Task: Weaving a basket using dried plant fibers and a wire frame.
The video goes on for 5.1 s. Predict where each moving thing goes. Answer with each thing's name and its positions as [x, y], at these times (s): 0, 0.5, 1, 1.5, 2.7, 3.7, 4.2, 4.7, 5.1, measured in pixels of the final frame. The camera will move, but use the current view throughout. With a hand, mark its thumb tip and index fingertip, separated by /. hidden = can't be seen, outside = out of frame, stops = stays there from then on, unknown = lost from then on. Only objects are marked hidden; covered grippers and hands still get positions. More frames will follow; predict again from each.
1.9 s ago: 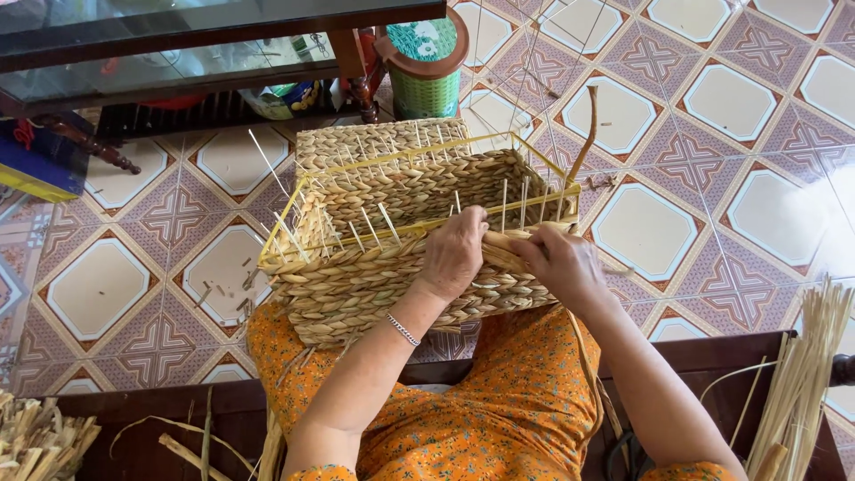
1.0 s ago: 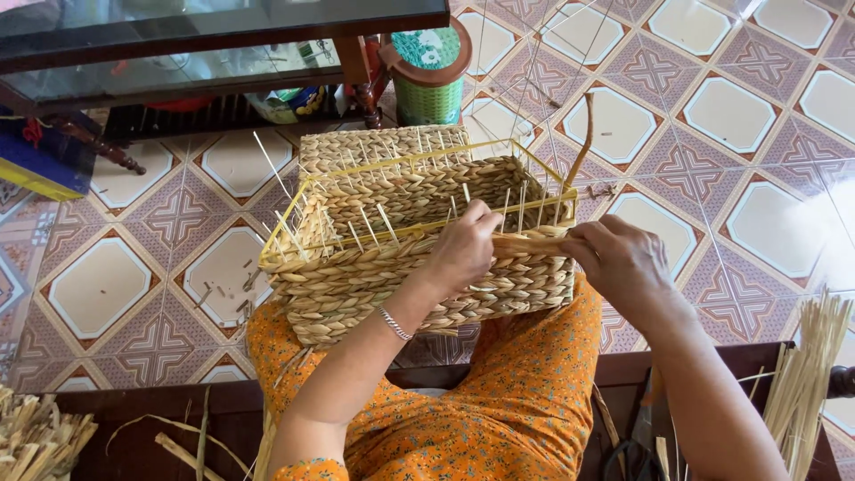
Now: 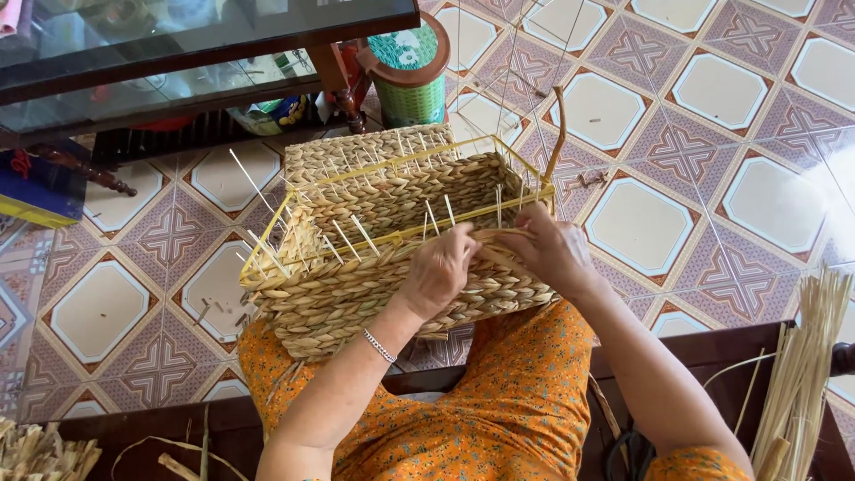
left hand: [477, 241]/[469, 239] [480, 221]/[472, 190] [483, 224]/[469, 195] [474, 242]/[493, 210] [485, 215]/[482, 185] [505, 253]/[497, 202] [520, 243]/[508, 209] [500, 239]/[496, 242] [509, 216]/[507, 184]
right hand: [502, 237]/[523, 225] [512, 261]/[523, 243] [534, 259]/[544, 257] [527, 250]/[538, 244] [541, 235]/[552, 228] [556, 224]/[566, 222] [547, 203]/[551, 200] [523, 225]/[546, 225] [545, 248]/[553, 236]

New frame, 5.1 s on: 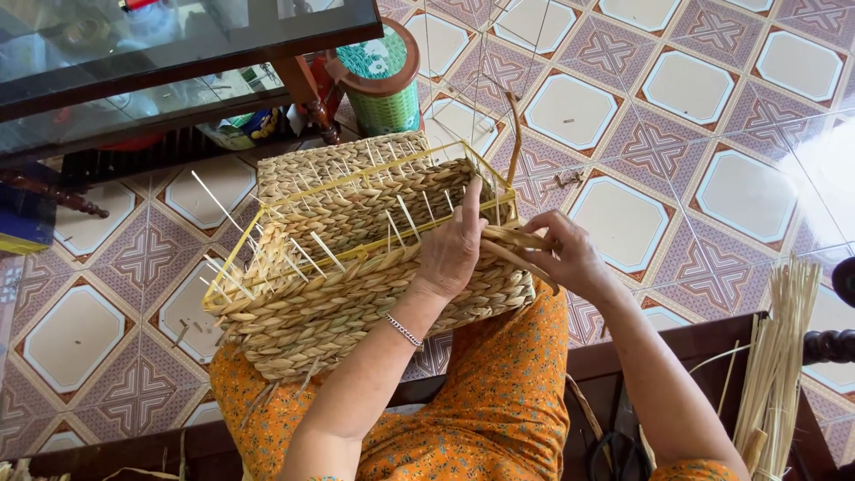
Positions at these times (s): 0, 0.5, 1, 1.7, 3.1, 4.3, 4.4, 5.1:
woven basket with yellow wire frame: [369, 266] [366, 268] [366, 272] [365, 274] [377, 266] [397, 235] [395, 221] [382, 230]
long dried fiber strand: hidden hidden hidden hidden hidden hidden outside [217, 474]
left hand: [482, 220]/[477, 188] [491, 242]/[493, 224] [485, 226]/[479, 213] [496, 229]/[492, 229] [255, 322]/[221, 325] [181, 389]/[161, 386] [191, 431]/[182, 428] [240, 459]/[228, 460]
right hand: [521, 249]/[528, 237] [520, 234]/[518, 231] [497, 231]/[495, 226] [513, 218]/[529, 206] [523, 204]/[526, 206] [537, 196]/[543, 189] [538, 189]/[536, 182] [526, 197]/[527, 192]

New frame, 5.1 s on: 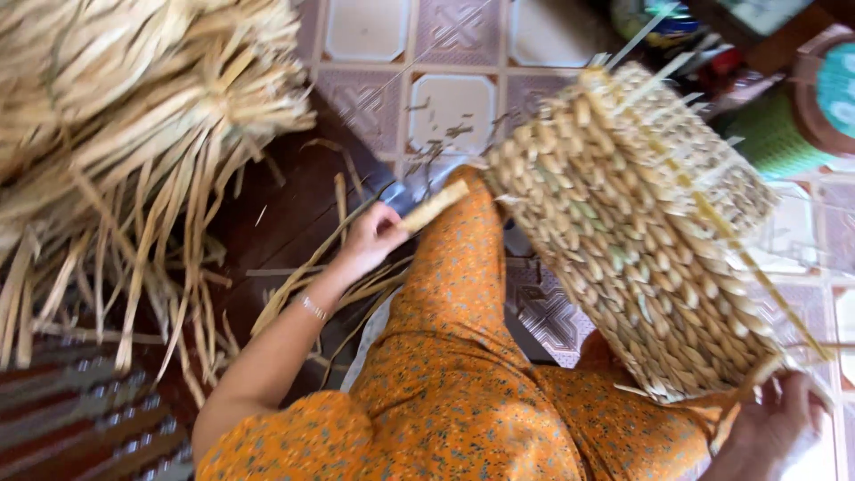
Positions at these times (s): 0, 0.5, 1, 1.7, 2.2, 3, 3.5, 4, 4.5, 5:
woven basket with yellow wire frame: [641, 240] [666, 253] stops
long dried fiber strand: [401, 227] [600, 349] [643, 395] [636, 414] [658, 420] [654, 436] [659, 452] [650, 463] [682, 429] [690, 373]
black scissors: hidden outside outside outside outside [674, 461] outside [684, 478] outside outside
left hand: [403, 232]/[395, 223] [606, 367]/[608, 359] [644, 401]/[646, 393] [661, 369]/[662, 368] [677, 359]/[677, 362] [669, 367]/[667, 369] [676, 387]/[664, 391] [669, 412]/[656, 414] [732, 361]/[707, 365] [716, 378]/[727, 354]
right hand: [799, 384]/[802, 382] [673, 399]/[680, 383] outside outside outside [603, 458]/[664, 452] [612, 464]/[670, 453] [620, 464]/[660, 448] outside outside

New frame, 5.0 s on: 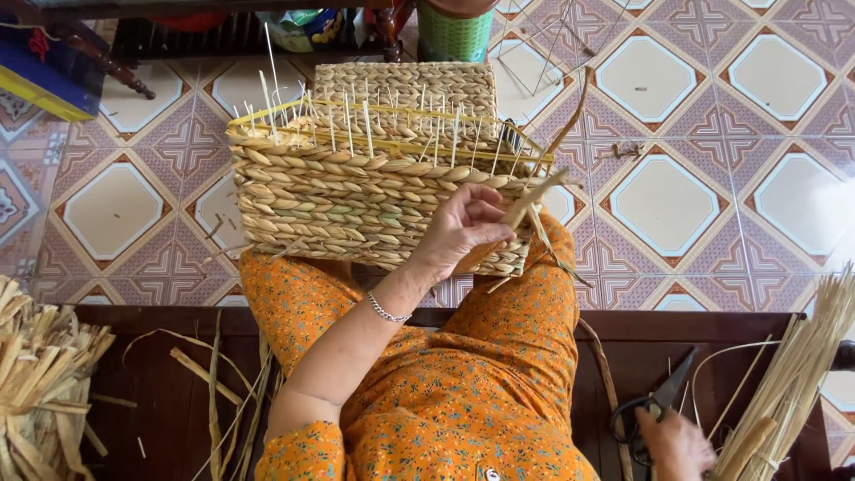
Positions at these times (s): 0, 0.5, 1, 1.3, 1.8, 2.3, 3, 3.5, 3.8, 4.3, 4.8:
long dried fiber strand: [474, 254] [527, 273] [515, 280] [489, 276] [443, 251] [462, 286] [463, 280] [446, 275] [467, 284] [465, 281] [457, 268]
black scissors: [657, 404] [680, 394] stops
left hand: [506, 231]/[501, 206] [540, 284]/[544, 266] [502, 291]/[494, 303] [471, 282]/[472, 273] [430, 245]/[441, 228] [444, 313]/[442, 297] [448, 305]/[447, 313] [425, 271]/[428, 258] [452, 298]/[444, 302] [470, 300]/[464, 257] [459, 266]/[456, 264]
right hand: [637, 408]/[669, 409] [608, 250]/[591, 245] [659, 223]/[646, 223] [564, 272]/[576, 231] [504, 304]/[500, 288] [512, 268]/[508, 258] [498, 274]/[497, 271] [482, 291]/[490, 297] [492, 277]/[484, 271] [485, 274]/[476, 265] [477, 275]/[477, 278]

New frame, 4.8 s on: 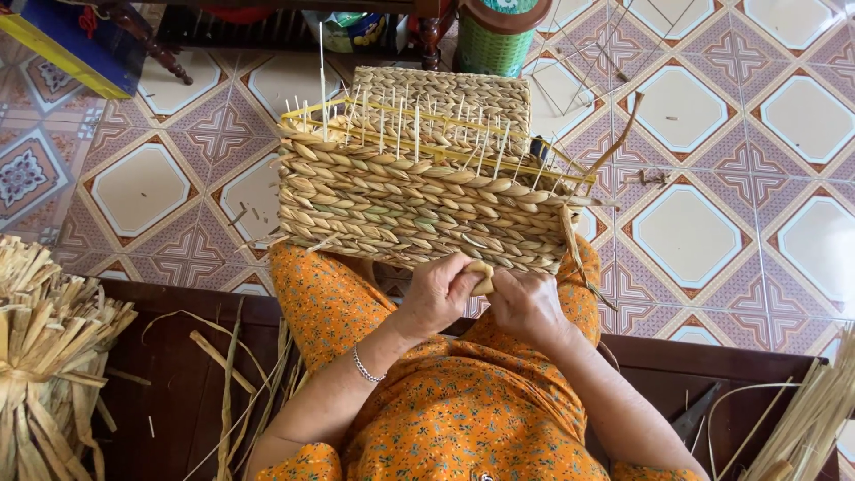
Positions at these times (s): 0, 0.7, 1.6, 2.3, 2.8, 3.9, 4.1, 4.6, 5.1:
long dried fiber strand: [480, 277] [472, 274] [662, 218] [503, 263] [517, 281] [489, 276] [493, 280] [498, 289] [493, 279]
left hand: [483, 274]/[480, 272] [446, 275]/[451, 261] [460, 306]/[469, 291] [466, 254]/[499, 239] [468, 278]/[482, 265] [465, 276]/[461, 262] [471, 288]/[463, 282] [497, 312]/[503, 268] [492, 285]/[491, 276]
right hand: [497, 285]/[498, 288] [543, 306]/[548, 264] [825, 234]/[819, 223] [526, 282]/[519, 270] [566, 290]/[557, 268] [521, 287]/[519, 271] [520, 279]/[522, 272] [514, 280]/[511, 270] [504, 281]/[501, 276]

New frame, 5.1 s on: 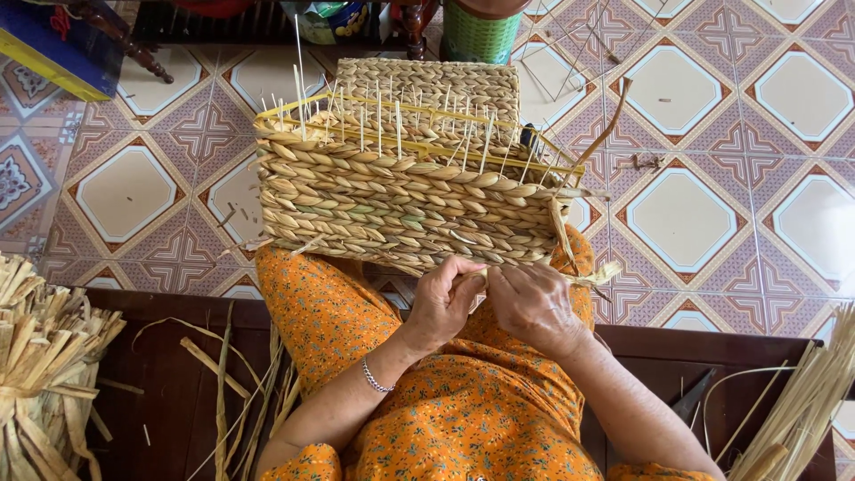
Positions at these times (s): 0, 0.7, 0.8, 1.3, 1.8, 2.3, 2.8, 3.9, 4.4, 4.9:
woven basket with yellow wire frame: [412, 186] [412, 186] [412, 186] [412, 186] [412, 186] [446, 189] [431, 188] [430, 189] [419, 193] [416, 194]
long dried fiber strand: [486, 275] [523, 268] [535, 278] [561, 274] [575, 242] [589, 209] [621, 226] [624, 157] [576, 169] [577, 207]
left hand: [486, 282]/[485, 272] [460, 298]/[470, 291] [454, 310]/[465, 295] [472, 322]/[468, 313] [532, 237]/[532, 217] [552, 216]/[555, 214] [546, 210]/[544, 216] [566, 202]/[572, 187] [544, 227]/[553, 204] [548, 221]/[556, 206]
right hand: [497, 277]/[494, 272] [565, 256]/[539, 248] [599, 247]/[577, 239] [694, 215]/[679, 214] unknown

